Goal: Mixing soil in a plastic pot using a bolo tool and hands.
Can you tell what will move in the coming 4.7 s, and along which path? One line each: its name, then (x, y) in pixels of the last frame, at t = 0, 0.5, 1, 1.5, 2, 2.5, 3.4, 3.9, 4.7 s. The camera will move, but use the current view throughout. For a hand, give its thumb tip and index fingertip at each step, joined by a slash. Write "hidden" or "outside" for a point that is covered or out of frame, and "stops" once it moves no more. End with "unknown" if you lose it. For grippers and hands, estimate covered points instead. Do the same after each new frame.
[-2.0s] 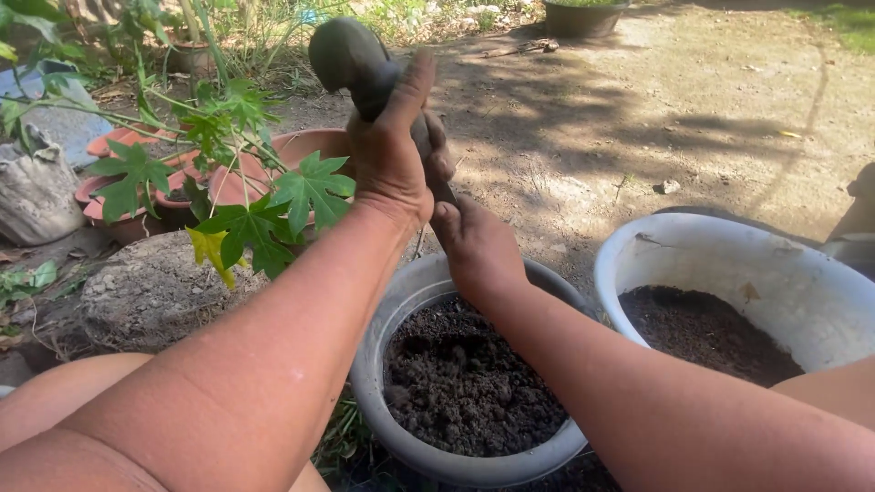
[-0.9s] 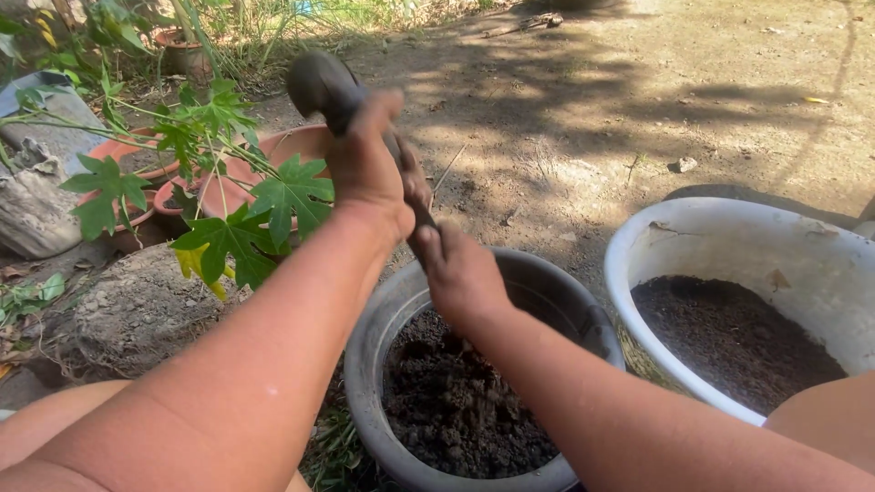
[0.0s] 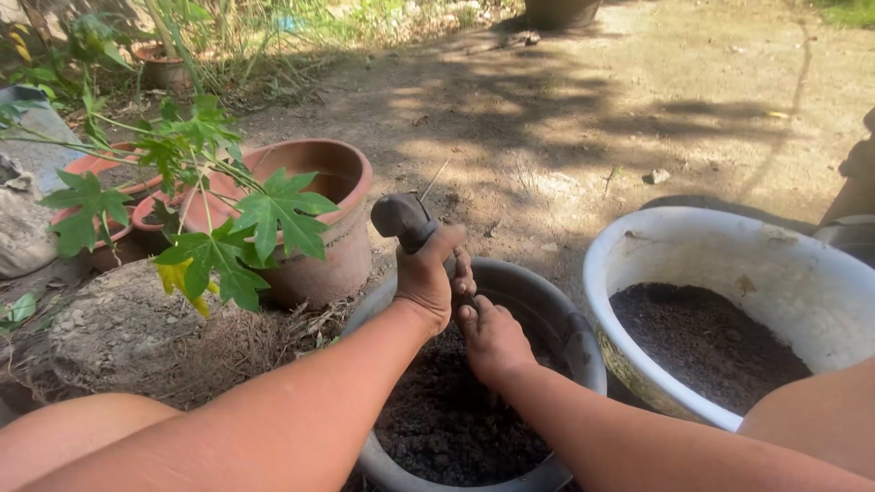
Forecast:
bolo knife with dark handle: (453, 284) (446, 209) (426, 236) (432, 302) (432, 288) (376, 226) (404, 284) (404, 291) (364, 225)
left hand: (459, 227)/(454, 249) (467, 115)/(449, 145) (424, 142)/(415, 167) (429, 245)/(428, 262) (426, 224)/(424, 240) (344, 141)/(346, 157) (399, 228)/(392, 248) (389, 229)/(388, 238) (353, 137)/(344, 158)
right hand: (464, 307)/(476, 297) (457, 241)/(461, 263) (436, 262)/(445, 273) (445, 319)/(452, 322) (448, 302)/(453, 295) (395, 248)/(405, 261) (416, 298)/(423, 298) (420, 305)/(423, 308) (382, 248)/(386, 256)

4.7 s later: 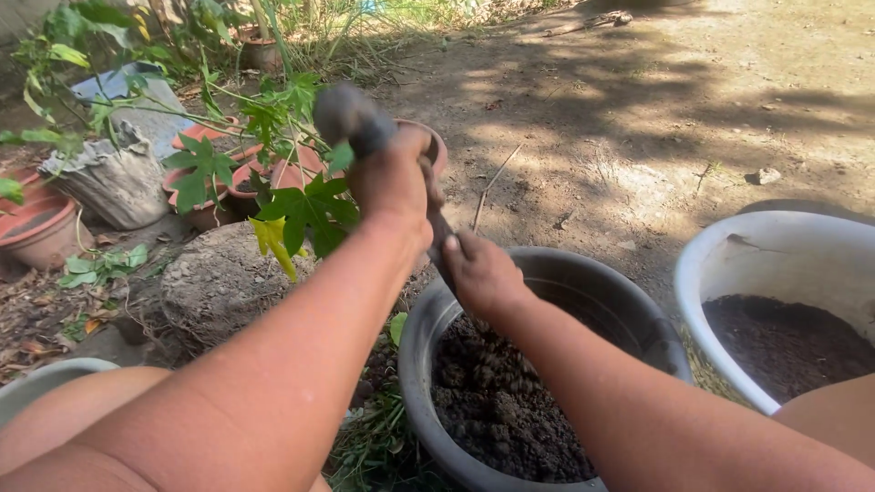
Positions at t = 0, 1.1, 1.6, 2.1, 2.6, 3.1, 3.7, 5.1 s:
bolo knife with dark handle: (432, 219) (467, 273) (464, 273) (451, 206) (457, 227) (475, 292) (527, 312) (482, 228)
left hand: (426, 136)/(418, 156) (491, 226)/(482, 233) (480, 211)/(475, 225) (465, 110)/(460, 135) (468, 134)/(457, 144) (499, 243)/(492, 251) (558, 264)/(546, 267) (503, 109)/(492, 129)
right hand: (447, 241)/(450, 248) (468, 297)/(460, 297) (474, 278)/(469, 288) (466, 214)/(459, 235) (467, 236)/(466, 259) (486, 309)/(490, 322) (509, 352)/(521, 339) (495, 303)/(498, 285)

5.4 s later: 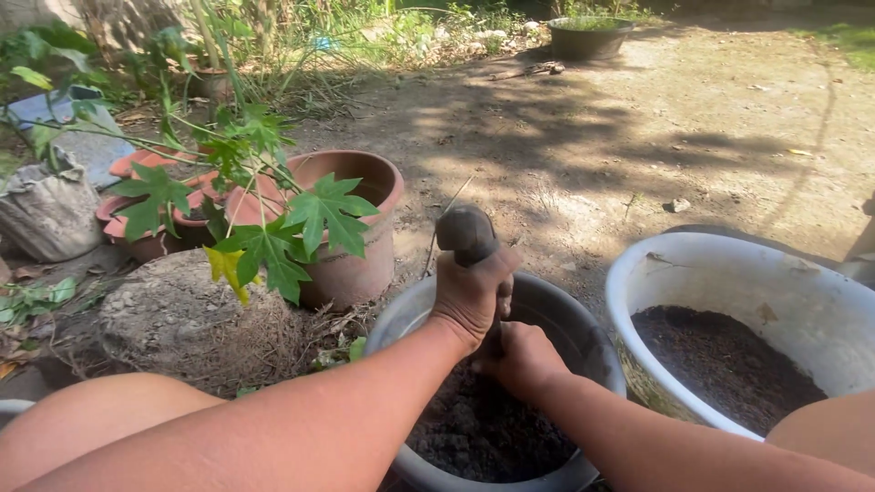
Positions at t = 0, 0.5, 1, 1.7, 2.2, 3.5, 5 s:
bolo knife with dark handle: (487, 317) (441, 229) (483, 328) (463, 332) (505, 326) (502, 330) (443, 271)
left hand: (519, 252)/(509, 266) (451, 92)/(435, 122) (521, 274)/(507, 283) (501, 272)/(487, 280) (533, 248)/(523, 266) (554, 279)/(538, 286) (466, 169)/(455, 182)
right hand: (479, 369)/(491, 355) (447, 289)/(448, 274) (467, 365)/(480, 351) (448, 375)/(462, 358) (493, 364)/(504, 345) (482, 365)/(496, 348) (437, 316)/(447, 296)

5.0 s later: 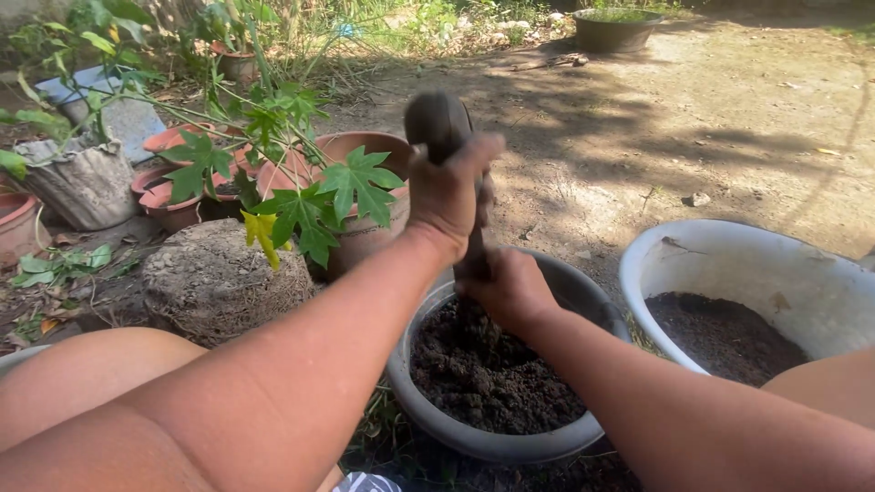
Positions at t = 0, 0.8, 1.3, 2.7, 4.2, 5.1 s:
bolo knife with dark handle: (469, 239) (422, 222) (418, 262) (418, 241) (419, 233) (456, 309)
left hand: (499, 138)/(487, 152) (439, 101)/(425, 122) (432, 170)/(423, 186) (454, 136)/(431, 150) (429, 114)/(415, 129) (499, 231)/(483, 240)
right hand: (459, 286)/(469, 269) (431, 233)/(429, 261) (429, 272)/(422, 285) (428, 254)/(422, 272) (426, 244)/(418, 264) (439, 364)/(447, 345)

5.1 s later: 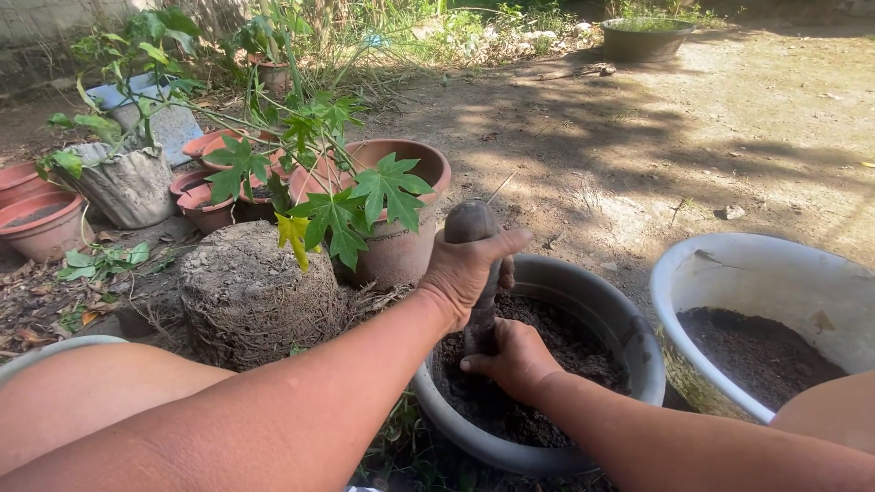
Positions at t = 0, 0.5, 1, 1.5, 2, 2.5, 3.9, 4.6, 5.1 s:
bolo knife with dark handle: (481, 312) (483, 309) (459, 295) (488, 309) (483, 303) (479, 308) (514, 255) (467, 239) (410, 218)
left hand: (528, 234)/(510, 244) (534, 234)/(519, 235) (472, 205)/(464, 215) (537, 233)/(521, 233) (515, 212)/(504, 217) (505, 217)/(492, 222) (579, 161)/(559, 175) (488, 133)/(478, 147) (359, 103)/(357, 121)
right hand: (464, 367)/(471, 348) (463, 351)/(473, 336) (459, 349)/(464, 334) (467, 346)/(478, 335) (469, 359)/(479, 343) (467, 359)/(473, 343) (495, 289)/(501, 276) (544, 311)/(546, 309) (531, 334)/(539, 311)

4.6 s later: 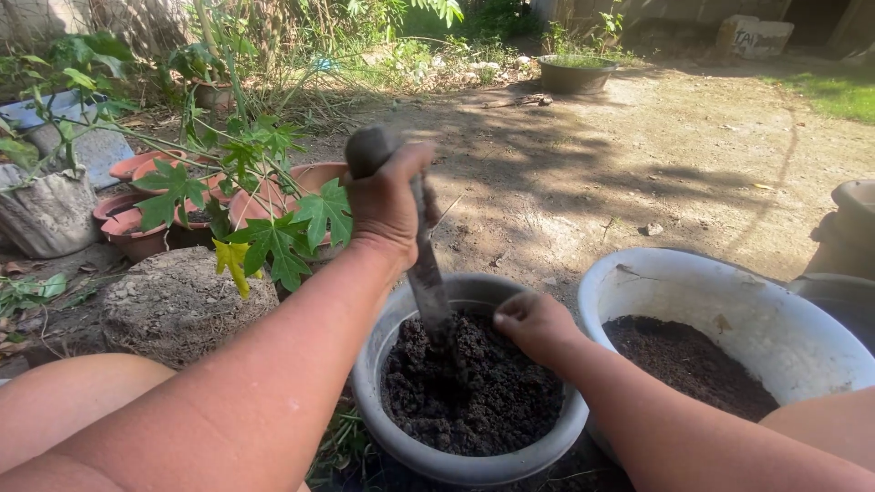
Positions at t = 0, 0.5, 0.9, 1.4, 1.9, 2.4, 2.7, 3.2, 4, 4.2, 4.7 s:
bolo knife with dark handle: (416, 253) (361, 233) (347, 236) (318, 227) (316, 218) (321, 219) (328, 215) (485, 218) (658, 288) (675, 294) (687, 350)
small clump of dark soil: hidden hidden (472, 327) (510, 330) (499, 320) (498, 311) hidden hidden hidden hidden hidden
left hand: (432, 150)/(424, 164) (307, 119)/(305, 137) (275, 126)/(286, 151) (224, 108)/(236, 120) (217, 102)/(234, 106) (224, 104)/(240, 106) (230, 102)/(245, 110) (364, 149)/(379, 187) (673, 229)/(656, 243) (730, 262)/(713, 242) (602, 350)/(594, 315)
right hand: (497, 322)/(499, 321) (485, 345)/(493, 323) (467, 343)/(487, 321) (511, 330)/(507, 323) (514, 304)/(502, 317) (511, 300)/(501, 305) (490, 333)/(484, 322) (546, 286)/(538, 298) (668, 252)/(629, 279) (678, 269)/(644, 290) (683, 321)/(681, 338)

